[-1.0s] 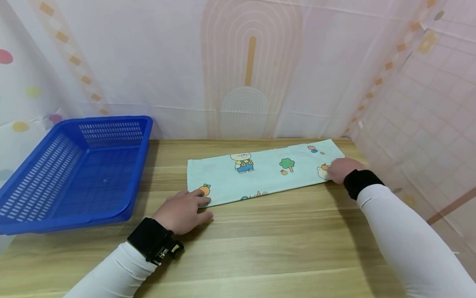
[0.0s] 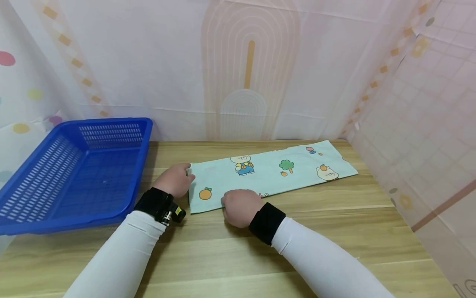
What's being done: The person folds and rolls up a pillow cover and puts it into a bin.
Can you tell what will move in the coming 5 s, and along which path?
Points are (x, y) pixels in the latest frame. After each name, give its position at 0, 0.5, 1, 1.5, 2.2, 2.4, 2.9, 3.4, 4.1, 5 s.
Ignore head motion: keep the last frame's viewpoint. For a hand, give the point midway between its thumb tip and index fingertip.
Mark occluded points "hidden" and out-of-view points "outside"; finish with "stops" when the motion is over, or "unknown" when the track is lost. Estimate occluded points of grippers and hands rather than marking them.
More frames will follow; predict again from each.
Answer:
right hand: (218, 209) (218, 208) (193, 207) (182, 214) (181, 200) (184, 203) (190, 208) (193, 206) (196, 208) (190, 208)

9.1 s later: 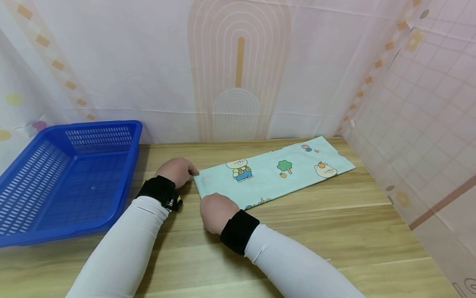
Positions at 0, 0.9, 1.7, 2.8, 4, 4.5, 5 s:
right hand: (199, 217) (206, 214) (208, 213) (208, 212) (206, 215) (209, 215) (212, 214)

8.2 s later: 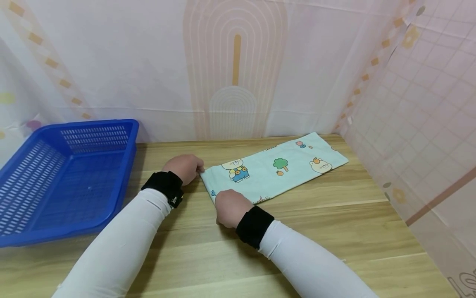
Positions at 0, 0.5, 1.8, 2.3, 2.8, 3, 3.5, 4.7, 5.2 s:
left hand: (190, 173) (191, 174) (195, 173) (193, 171) (193, 171) (194, 172) (199, 172) stops
right hand: (212, 217) (212, 217) (219, 214) (219, 211) (220, 212) (220, 212) (218, 211) (219, 214) (223, 213)

